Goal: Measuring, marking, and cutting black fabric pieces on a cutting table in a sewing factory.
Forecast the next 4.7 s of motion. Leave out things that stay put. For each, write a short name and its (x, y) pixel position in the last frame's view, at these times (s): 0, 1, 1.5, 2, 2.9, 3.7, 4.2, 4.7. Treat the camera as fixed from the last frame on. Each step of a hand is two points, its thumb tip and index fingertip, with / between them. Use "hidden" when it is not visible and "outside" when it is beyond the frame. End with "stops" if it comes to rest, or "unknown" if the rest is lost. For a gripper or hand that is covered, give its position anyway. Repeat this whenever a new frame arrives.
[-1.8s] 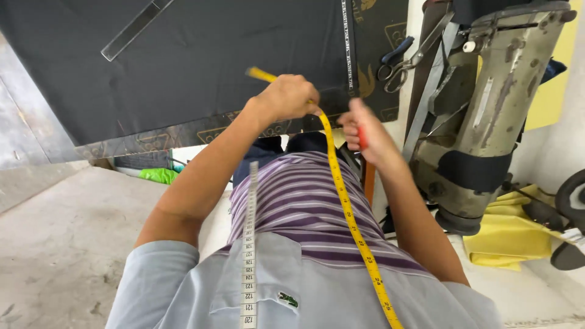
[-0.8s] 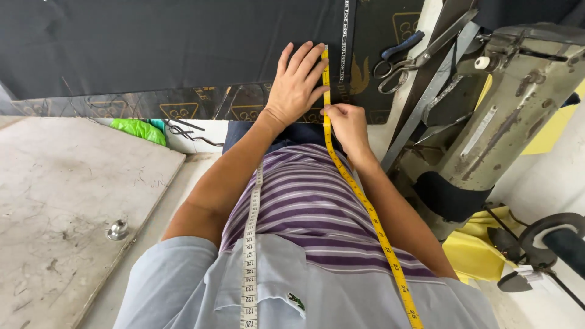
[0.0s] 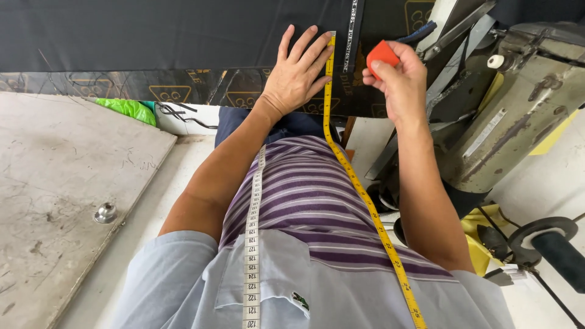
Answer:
red tailor's chalk: (381, 57) (347, 28) (346, 44) (310, 47) (214, 20) (221, 38) (227, 80) (90, 60)
yellow measuring tape: (333, 146) (331, 151) (293, 137) (230, 145) (225, 147) (218, 143) (75, 144) (68, 158)
left hand: (332, 77)/(333, 46) (332, 76)/(333, 43) (257, 81)/(240, 44) (213, 82)/(201, 48) (223, 84)/(210, 49) (223, 86)/(203, 47) (83, 80)/(45, 47) (66, 83)/(29, 45)
right hand: (373, 62)/(379, 44) (369, 38)/(368, 37) (350, 50)/(349, 44) (312, 51)/(310, 46) (216, 28)/(213, 22) (238, 41)/(242, 41) (228, 84)/(228, 78) (93, 67)/(92, 61)

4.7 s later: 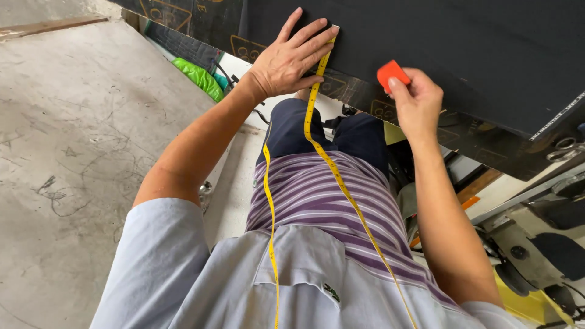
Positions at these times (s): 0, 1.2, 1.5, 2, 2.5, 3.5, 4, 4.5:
red tailor's chalk: (392, 75) (341, 24) (328, 24) (466, 46) (505, 74) (493, 72) (477, 86) (479, 85)
clear plastic ruler: hidden hidden outside outside outside (404, 74) (403, 74) (395, 70)
yellow measuring tape: (320, 151) (311, 150) (302, 138) (532, 205) stops
left hand: (327, 78)/(335, 41) (322, 84)/(329, 48) (319, 88)/(327, 51) (330, 75)/(310, 80) unknown
right hand: (393, 82)/(390, 76) (341, 27)/(340, 24) (334, 28)/(334, 29) (466, 53)/(467, 39) (504, 74)/(503, 64) (497, 74)/(489, 67) (482, 88)/(480, 87) (484, 88)/(483, 85)

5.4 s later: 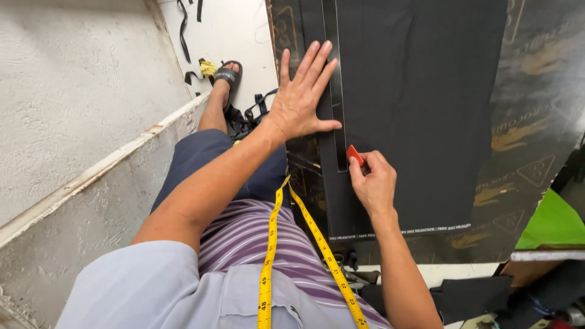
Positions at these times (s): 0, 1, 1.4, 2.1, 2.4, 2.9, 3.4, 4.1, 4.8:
red tailor's chalk: (355, 155) outside (383, 199) (367, 224) (366, 225) (369, 226) (365, 206) (355, 199) (353, 230)
clear plastic ruler: (335, 84) (335, 81) (341, 157) (350, 196) (352, 200) (352, 199) (350, 195) (350, 199) (357, 193)
left hand: (342, 127)/(335, 58) (341, 130)/(336, 61) (345, 185)/(340, 135) (354, 211)/(350, 171) (354, 209)/(347, 169) (355, 209)/(347, 169) (354, 209)/(347, 168) (350, 210)/(346, 168) (345, 185)/(362, 178)
right hand: (355, 159)/(355, 165) outside (390, 204)/(388, 210) (371, 236)/(369, 236) (372, 238)/(370, 236) (375, 240)/(373, 239) (370, 222)/(370, 219) (359, 211)/(365, 218) (363, 241)/(363, 239)

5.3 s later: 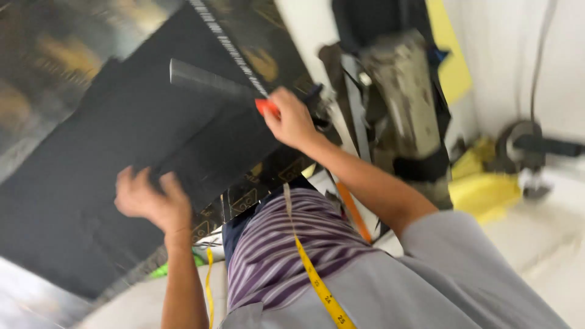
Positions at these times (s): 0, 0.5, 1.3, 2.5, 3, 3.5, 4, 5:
red tailor's chalk: (266, 107) (281, 57) (281, 57) (281, 57) (281, 57) (284, 47) (284, 45) (241, 118)
clear plastic ruler: (230, 87) (283, 56) (283, 56) (283, 56) (283, 56) (281, 57) (278, 61) (194, 120)
left hand: (171, 173)/(151, 170) (107, 224)/(78, 226) (156, 234)/(132, 239) (114, 240)/(88, 256) (97, 272)/(76, 283) (112, 276)/(87, 280) (118, 271)/(102, 271) (187, 245)/(172, 247)
right hand: (265, 111)/(269, 108) (414, 118)/(416, 111) (440, 135)/(450, 136) (279, 159)/(274, 139) (287, 134)/(286, 118) (278, 63)/(291, 43) (278, 59)/(287, 51) (233, 132)/(239, 126)

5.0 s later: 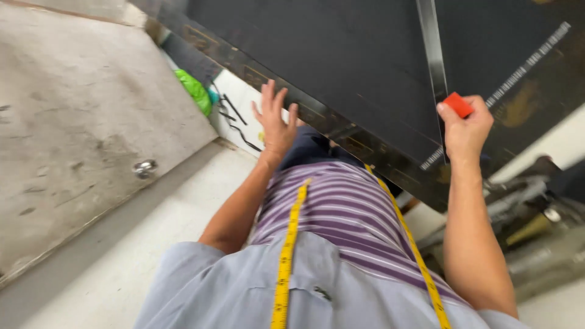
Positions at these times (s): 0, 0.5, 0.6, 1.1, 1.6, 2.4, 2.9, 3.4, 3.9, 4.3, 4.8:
red tailor's chalk: (457, 104) (507, 128) (507, 128) (500, 113) stops
clear plastic ruler: (434, 59) (498, 116) (498, 118) (500, 98) stops
metal tailor's scissors: (491, 178) (491, 178) (491, 178) (491, 178) (490, 175) (445, 201) (419, 192) (443, 190) (441, 177) (444, 175) (437, 173)
black fabric piece: (375, 50) (375, 50) (375, 50) (375, 50) (375, 50) (375, 50) (375, 50) (375, 50) (391, 98) (415, 102) (417, 106)
left hand: (291, 105)/(284, 91) (319, 108)/(316, 93) (331, 109)/(328, 95) (366, 119)/(368, 103) outside outside unknown
right hand: (437, 102)/(450, 107) (492, 123)/(502, 135) (494, 122)/(503, 134) (507, 150)/(519, 148) (470, 169)/(487, 172) (426, 199)/(422, 208) (397, 206)/(395, 208) (433, 216)/(440, 226) (445, 205)/(457, 205) (452, 204)/(460, 199) (446, 201)/(455, 193)

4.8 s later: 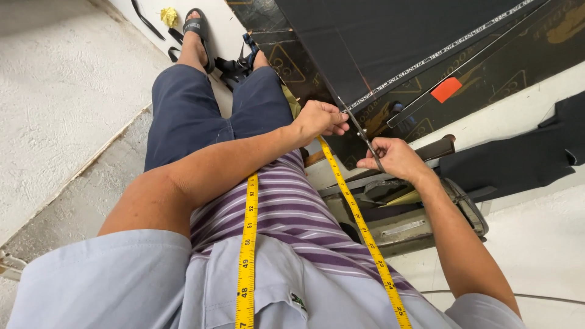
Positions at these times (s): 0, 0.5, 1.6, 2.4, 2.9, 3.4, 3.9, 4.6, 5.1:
yellow measuring tape: (356, 215) (356, 215) (356, 215) (356, 215) (356, 215) (356, 215) (356, 215) (356, 215) (352, 163)
metal tailor's scissors: (362, 133) (361, 133) (346, 113) (332, 96) (335, 97) (319, 76) (307, 63) (305, 69) (405, 139)
black fabric piece: (384, 38) (383, 39) (385, 29) (386, 18) (391, 8) (388, 3) outside (390, 4) (390, 4)
left hand: (347, 117)/(346, 119) (346, 119)/(346, 120) (343, 122)/(345, 125) (340, 121)/(343, 128) (342, 121)/(342, 128) (341, 121)/(343, 127) (344, 123)/(342, 125) (320, 124)/(318, 124) (300, 102)/(302, 100)
right hand: (360, 166)/(370, 160) (359, 164)/(374, 165) (342, 146)/(357, 146) (330, 126)/(345, 132) (335, 130)/(352, 135) (320, 112)/(335, 116) (311, 101)/(325, 103) (317, 107)/(335, 113) (398, 170)/(416, 179)

